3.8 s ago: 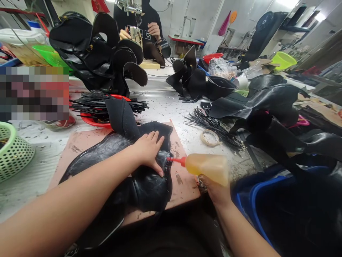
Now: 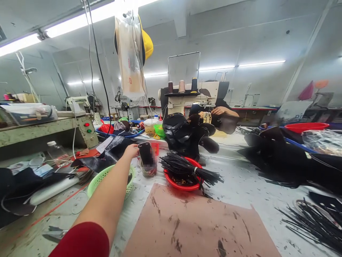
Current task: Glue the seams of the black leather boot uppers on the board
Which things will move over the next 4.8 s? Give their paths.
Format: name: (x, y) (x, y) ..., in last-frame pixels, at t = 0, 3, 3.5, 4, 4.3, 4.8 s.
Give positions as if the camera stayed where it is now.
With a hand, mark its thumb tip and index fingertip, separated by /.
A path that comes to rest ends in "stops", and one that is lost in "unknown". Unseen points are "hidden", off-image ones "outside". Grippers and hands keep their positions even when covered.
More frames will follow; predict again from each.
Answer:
black leather boot upper: hidden hidden hidden (172, 249) (176, 236) outside

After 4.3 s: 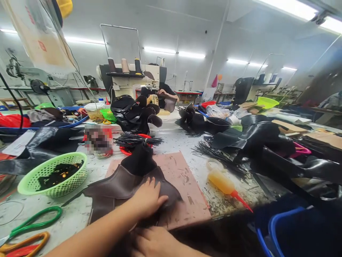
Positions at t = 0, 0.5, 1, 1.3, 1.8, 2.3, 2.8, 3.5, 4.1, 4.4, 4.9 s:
yellow glue bottle with red nozzle: (222, 183) (222, 183) (222, 183) (222, 183) (222, 183) (222, 183) (222, 178) (199, 147) stops
black leather boot upper: (131, 184) (147, 199) (147, 191) (146, 197) (153, 175) (154, 174) (152, 177) (148, 175) stops
left hand: (164, 194)/(159, 182) (143, 171)/(146, 170) (70, 176)/(85, 169) (157, 169)/(157, 164) (175, 180)/(174, 164) (176, 190)/(174, 163) (176, 188)/(174, 162) (176, 193)/(172, 163) stops
right hand: (133, 253)/(134, 248) (192, 198)/(192, 186) (169, 199)/(167, 190) (168, 196)/(162, 190) (176, 204)/(173, 192) (161, 234)/(158, 218) (218, 179)/(222, 172) (196, 147)/(198, 147) stops

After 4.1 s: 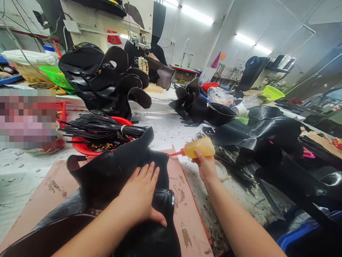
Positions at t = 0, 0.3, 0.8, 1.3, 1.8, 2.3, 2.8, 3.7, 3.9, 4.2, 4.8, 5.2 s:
yellow glue bottle with red nozzle: (199, 148) (198, 148) (198, 151) (200, 158) (206, 170) (210, 177) (213, 193) (225, 219) (226, 221) (225, 215) (229, 225) (240, 210)
black leather boot upper: (118, 196) (118, 196) (117, 197) (116, 201) (113, 203) (116, 205) (115, 204) (116, 202) (116, 203) (116, 203) (118, 201) (113, 219)
left hand: (164, 224)/(158, 168) (164, 225)/(158, 169) (164, 224)/(159, 169) (165, 226)/(159, 169) (165, 224)/(160, 169) (166, 223)/(160, 168) (167, 228)/(161, 168) (167, 225)/(161, 168) (168, 225)/(161, 168) (168, 226)/(161, 168) (164, 232)/(159, 169) (155, 256)/(147, 222)
right hand: (195, 149)/(197, 146) (194, 149)/(197, 146) (195, 152)/(197, 148) (197, 160)/(199, 156) (202, 173)/(205, 167) (207, 183)/(208, 171) (210, 201)/(210, 181) (227, 231)/(220, 200) (228, 234)/(219, 200) (224, 230)/(217, 196) (240, 217)/(220, 215) (247, 209)/(230, 212)

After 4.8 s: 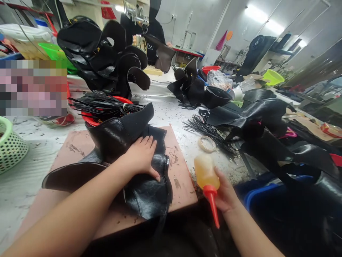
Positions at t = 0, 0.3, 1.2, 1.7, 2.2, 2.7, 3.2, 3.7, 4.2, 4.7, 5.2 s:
yellow glue bottle with red nozzle: (206, 173) (217, 164) (221, 171) (221, 171) (221, 171) (221, 171) (220, 160) (241, 133) (206, 129) (201, 129) (201, 130)
black leather boot upper: (123, 161) (120, 168) (98, 200) (126, 171) (125, 171) (128, 163) (128, 164) (128, 164) (123, 159) stops
left hand: (159, 181)/(156, 141) (152, 190)/(146, 172) outside/(48, 218) (117, 155)/(117, 130) (142, 215)/(147, 194) (152, 171)/(152, 161) (161, 170)/(160, 155) (161, 177)/(165, 155) stops
right hand: (214, 166)/(201, 169) (221, 162)/(209, 166) unknown

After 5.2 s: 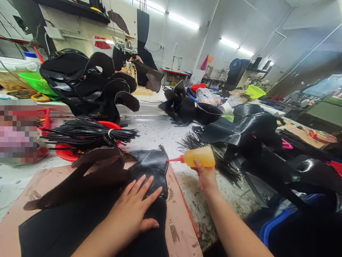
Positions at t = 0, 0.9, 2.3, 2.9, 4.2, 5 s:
yellow glue bottle with red nozzle: (198, 158) (199, 159) (203, 181) (206, 189) (215, 225) (230, 205)
right hand: (195, 159)/(197, 155) (195, 160)/(197, 156) (201, 183)/(204, 169) (202, 190)/(205, 174) (213, 228)/(210, 201) (223, 193)/(221, 189)

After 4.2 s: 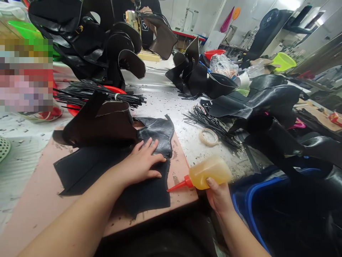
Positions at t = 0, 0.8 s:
yellow glue bottle with red nozzle: (208, 173) (223, 160)
right hand: (206, 176)/(206, 160) (220, 153)/(219, 152)

